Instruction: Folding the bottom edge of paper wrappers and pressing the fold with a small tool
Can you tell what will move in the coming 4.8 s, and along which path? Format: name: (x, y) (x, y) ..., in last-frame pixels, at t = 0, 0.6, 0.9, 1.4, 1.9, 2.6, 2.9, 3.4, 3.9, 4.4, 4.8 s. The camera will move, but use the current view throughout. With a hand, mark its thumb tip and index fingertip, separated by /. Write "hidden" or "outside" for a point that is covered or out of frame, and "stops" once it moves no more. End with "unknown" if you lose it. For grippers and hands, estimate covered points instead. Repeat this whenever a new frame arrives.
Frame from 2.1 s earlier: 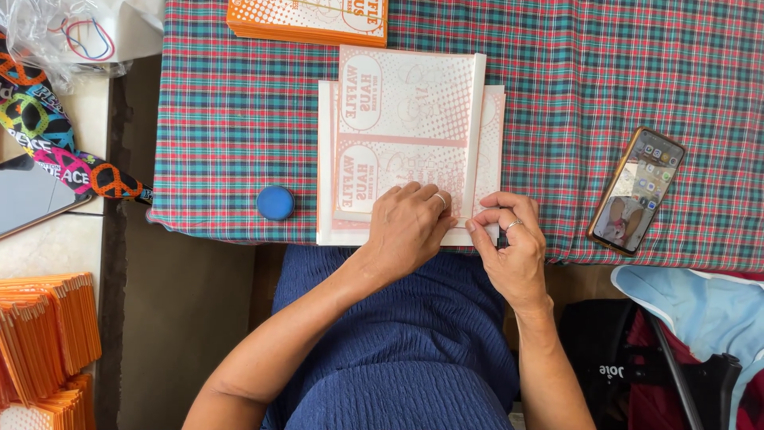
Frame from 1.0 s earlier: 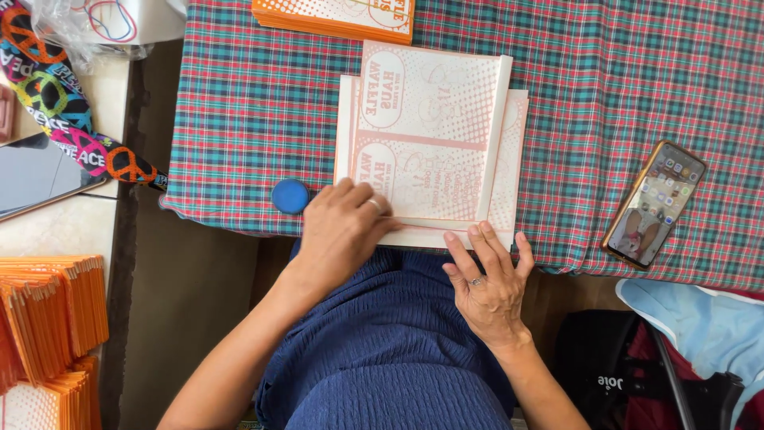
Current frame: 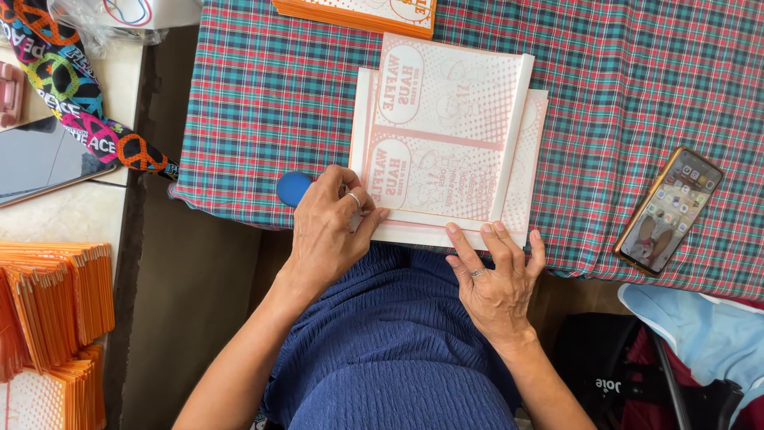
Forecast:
round blue pressing tool: (295, 189) (295, 189) (295, 189) hidden hidden hidden (332, 201) (341, 208) (466, 229) (548, 236) (566, 226)
left hand: (384, 207)/(365, 215) (365, 204)/(362, 201) (351, 211)/(356, 218) (367, 206)/(368, 196) (346, 208)/(345, 193) (460, 243)/(470, 228) (353, 206)/(356, 194) (357, 212)/(363, 204) (457, 251)/(454, 221) (443, 245)/(436, 217) (436, 247)/(427, 222)
right hand: (448, 255)/(449, 229) (449, 252)/(449, 228) (447, 252)/(449, 228) (448, 252)/(449, 228) (450, 253)/(450, 229) (456, 254)/(505, 225) (453, 253)/(498, 226) (446, 259)/(495, 228) (456, 263)/(462, 229) (525, 231)/(538, 234) (543, 216)/(555, 221)

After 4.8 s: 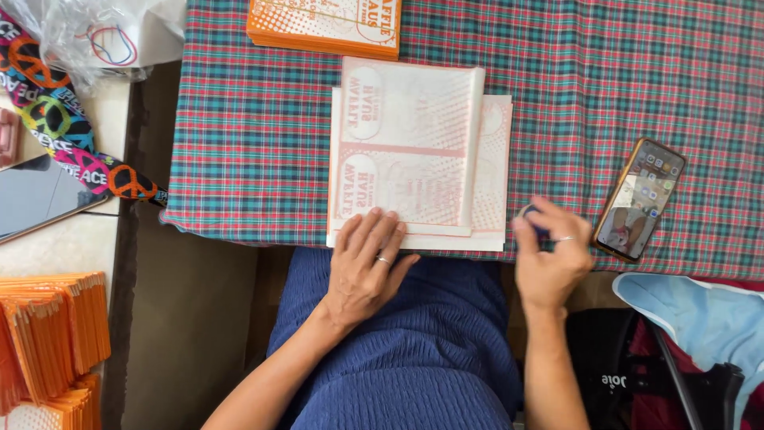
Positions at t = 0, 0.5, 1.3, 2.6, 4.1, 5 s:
orange and white waffle wrapper: (408, 148) (397, 171) (381, 249) (389, 264) (397, 270) (415, 231)
left hand: (418, 251)/(406, 227) (446, 268)/(455, 258) (450, 226)/(448, 203) (408, 231)/(403, 220) (410, 234)/(408, 232) (340, 254)/(355, 243)
right hand: (518, 214)/(528, 217) (533, 219)/(542, 219) (449, 255)/(446, 244) (464, 275)/(467, 275) (469, 264)/(480, 247) (497, 188)/(533, 147)

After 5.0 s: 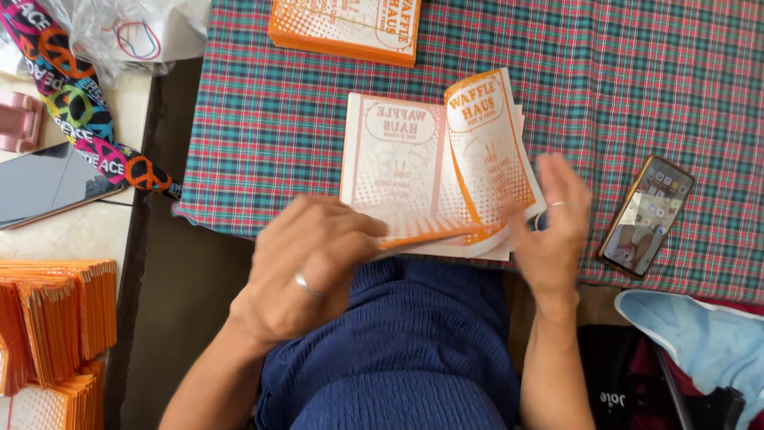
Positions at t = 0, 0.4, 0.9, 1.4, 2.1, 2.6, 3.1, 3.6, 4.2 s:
orange and white waffle wrapper: (432, 234) (346, 190) (327, 196) (472, 220) (429, 169) stops
left hand: (359, 253)/(372, 244) (271, 214)/(262, 220) (208, 301)/(150, 289) (426, 194)/(434, 198) (388, 236)/(398, 235) (392, 239)/(392, 237) (392, 240)/(390, 243) (387, 243)/(391, 243) (395, 236)/(396, 237)
right hand: (506, 198)/(543, 159) (461, 218)/(463, 182) (408, 238)/(415, 199) (547, 255)/(606, 172) (464, 234)/(452, 237) (455, 238)/(448, 237) stops

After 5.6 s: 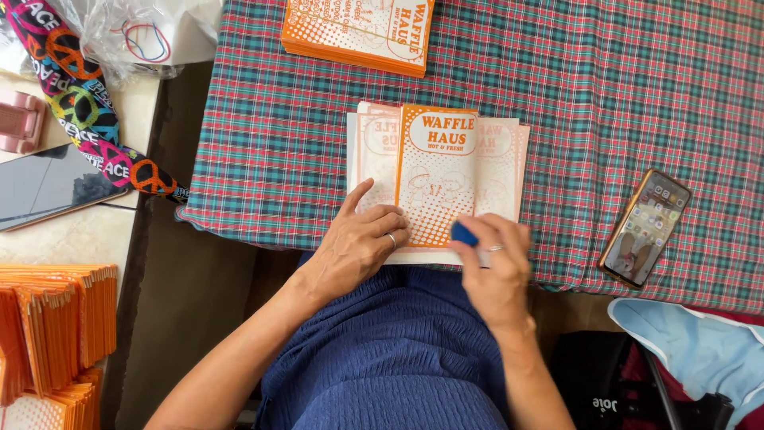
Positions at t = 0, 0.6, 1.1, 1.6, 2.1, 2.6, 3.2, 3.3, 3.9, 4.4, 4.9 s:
round blue pressing tool: (464, 234) (475, 145) (430, 228) (471, 236) (473, 200) (441, 221) (559, 217) (561, 216) (574, 212) (574, 211) (574, 203)
orange and white waffle wrapper: (436, 177) (433, 177) (433, 178) (434, 177) (436, 180) (437, 180) (439, 180) (451, 167) (486, 4) (504, 40) (504, 40)
left hand: (410, 236)/(404, 239) (406, 239)/(436, 238) (408, 239)/(413, 201) (406, 239)/(415, 212) (399, 242)/(413, 240) (407, 246)/(409, 239) (414, 248)/(414, 233) (417, 223)/(428, 213) outside/(445, 5) (449, 71)/(443, 37) (360, 162)/(359, 89)
right hand: (450, 241)/(461, 219) (455, 153)/(474, 131) (416, 241)/(425, 214) (457, 248)/(466, 224) (456, 211)/(468, 186) (423, 227)/(437, 204) (541, 218)/(554, 195) (543, 218)/(554, 195) (546, 216)/(557, 197) (546, 216)/(557, 196) (515, 233)/(506, 223)

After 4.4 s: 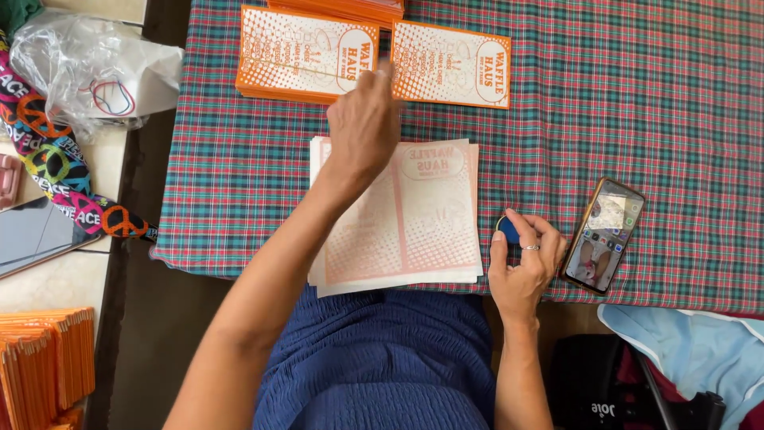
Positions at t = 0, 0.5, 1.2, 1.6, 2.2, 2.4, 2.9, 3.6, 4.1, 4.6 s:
thin printed waffle wrapper sheets: (399, 215) (399, 215) (392, 210) (391, 209) (396, 206) (398, 206) (399, 207) (404, 214) (419, 203) (423, 194)
left hand: (396, 101)/(386, 72) (316, 193)/(304, 129) (424, 277)/(429, 253) (427, 286)/(428, 245) (425, 276)/(418, 262) (425, 279)/(420, 262) (427, 284)/(417, 263) (423, 265)/(414, 252) (341, 190)/(303, 157) (340, 202)/(331, 186)
right hand: (500, 231)/(508, 212) (470, 250)/(460, 241) (449, 265)/(447, 244) (457, 266)/(456, 243) (460, 254)/(455, 244) (455, 259)/(454, 243) (458, 255)/(453, 244) (467, 208)/(463, 207) (464, 228)/(479, 209) (457, 220)/(479, 202)

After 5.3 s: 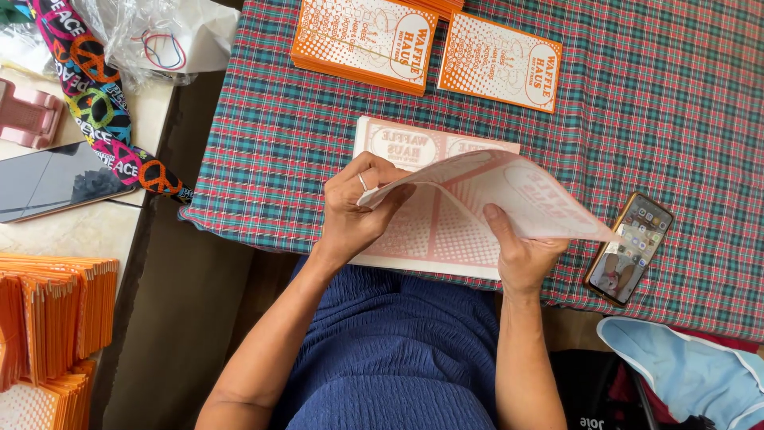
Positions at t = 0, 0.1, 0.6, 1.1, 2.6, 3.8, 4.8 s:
thin printed waffle wrapper sheets: (466, 189) (467, 189) (466, 187) (467, 190) (457, 176) (438, 187) (438, 189)
left hand: (413, 182)/(414, 178) (410, 181)/(408, 175) (410, 182)/(407, 175) (411, 182)/(411, 176) (392, 198)/(386, 196) (379, 255)/(378, 250) (364, 240)/(351, 244)
right hand: (484, 208)/(520, 188) (484, 211)/(519, 192) (481, 204)/(507, 192) (477, 206)/(509, 184) (504, 220)/(517, 215) (432, 250)/(432, 255) (428, 251)/(429, 254)

